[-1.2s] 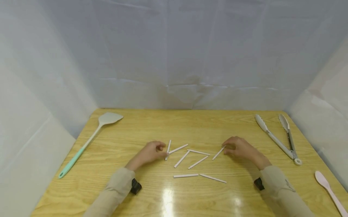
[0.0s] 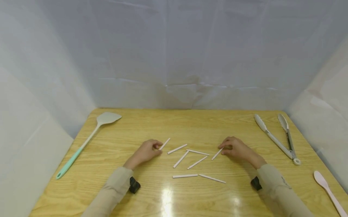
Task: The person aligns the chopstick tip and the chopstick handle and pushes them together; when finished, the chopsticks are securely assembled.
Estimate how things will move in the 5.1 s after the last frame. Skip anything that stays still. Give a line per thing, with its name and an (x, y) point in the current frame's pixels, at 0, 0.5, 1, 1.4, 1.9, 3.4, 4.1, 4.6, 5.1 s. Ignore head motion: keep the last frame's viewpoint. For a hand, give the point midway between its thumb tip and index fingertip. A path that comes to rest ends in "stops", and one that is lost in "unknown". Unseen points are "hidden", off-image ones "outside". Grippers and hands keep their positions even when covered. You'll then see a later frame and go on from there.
white chopstick handle: (163, 145) (163, 145) (164, 144) (164, 143) (166, 138) (184, 136) (181, 138) (181, 140) (180, 141)
white chopstick tip: (219, 153) (218, 153) (218, 153) (216, 150) (217, 144) (205, 135) (208, 138) (207, 139) (205, 141)
left hand: (158, 147) (159, 146) (157, 146) (157, 143) (159, 140) (174, 138) (172, 138) stops
right hand: (214, 149) (213, 150) (213, 150) (213, 149) (214, 143) (204, 137) (204, 138) (206, 139) (203, 142)

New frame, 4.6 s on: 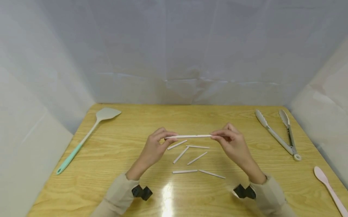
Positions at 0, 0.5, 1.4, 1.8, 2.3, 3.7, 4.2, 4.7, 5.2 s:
white chopstick handle: (181, 137) (180, 138) (181, 136) (181, 136) (182, 135) (181, 136) (181, 140) (180, 144) (181, 141)
left hand: (173, 137) (172, 137) (173, 136) (172, 135) (173, 135) (173, 138) (173, 141) (175, 145) (171, 143)

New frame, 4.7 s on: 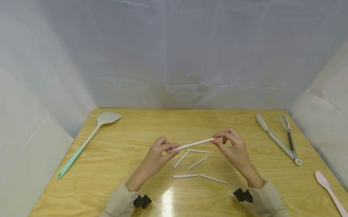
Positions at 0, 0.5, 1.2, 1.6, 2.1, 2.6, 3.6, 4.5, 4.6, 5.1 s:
white chopstick handle: (181, 148) (181, 144) (162, 141) (151, 147) (149, 149) (150, 153) (153, 156) stops
white chopstick tip: (206, 140) (205, 138) (179, 128) (163, 132) (159, 136) stops
left hand: (176, 149) (171, 147) (155, 143) (148, 147) (145, 151) (146, 156) (150, 159) stops
right hand: (206, 139) (208, 137) (210, 138) (211, 140) (208, 144) (202, 148) (199, 150) stops

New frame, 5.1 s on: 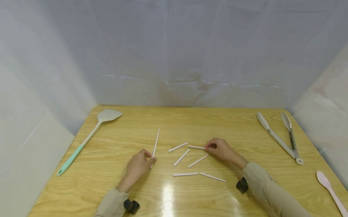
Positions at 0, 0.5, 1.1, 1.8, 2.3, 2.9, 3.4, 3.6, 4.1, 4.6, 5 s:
white chopstick handle: (178, 147) (178, 147) (178, 147) (179, 146) (181, 147) (180, 142) (180, 136) stops
white chopstick tip: (199, 148) (200, 146) (200, 146) (200, 146) (200, 146) (201, 140) (201, 138) (203, 137) (204, 136) (206, 136) (207, 136)
left hand: (150, 156) (157, 146) (170, 147) (175, 146) (175, 147) (173, 141) (174, 136) (174, 135) (175, 136) stops
right hand: (200, 147) (201, 147) (202, 147) (202, 147) (202, 147) (203, 142) (204, 140) (205, 140) (207, 137) stops

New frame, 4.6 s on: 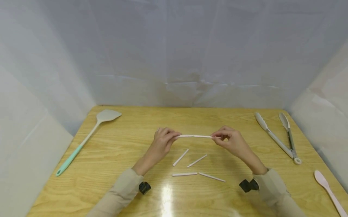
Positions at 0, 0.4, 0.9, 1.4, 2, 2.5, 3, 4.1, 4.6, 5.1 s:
white chopstick handle: (182, 136) (182, 137) (183, 139) (183, 138) (185, 139) (186, 140) (182, 143) (179, 154) (174, 156) (171, 157)
white chopstick tip: (206, 136) (207, 136) (207, 138) (206, 137) (206, 139) (206, 139) (204, 136) (197, 135) (187, 138) (180, 138)
left hand: (175, 136) (176, 137) (178, 140) (177, 139) (180, 140) (179, 140) (178, 143) (172, 157) (167, 159) (165, 160)
right hand: (207, 137) (207, 136) (206, 138) (205, 136) (206, 137) (205, 137) (204, 134) (194, 130) (184, 133) (177, 132)

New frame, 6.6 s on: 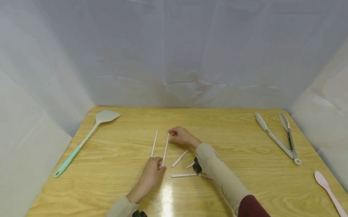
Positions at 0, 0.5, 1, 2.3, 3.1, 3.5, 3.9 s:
white chopstick handle: (164, 159) (163, 158) (161, 157) (159, 152) stops
white chopstick tip: (167, 140) (166, 139) (162, 137) stops
left hand: (160, 162) (160, 164) (158, 161) (166, 155) (172, 160) (176, 160) (177, 157)
right hand: (165, 135) (163, 136) (159, 139) (167, 137) (185, 154) (191, 160) (192, 160)

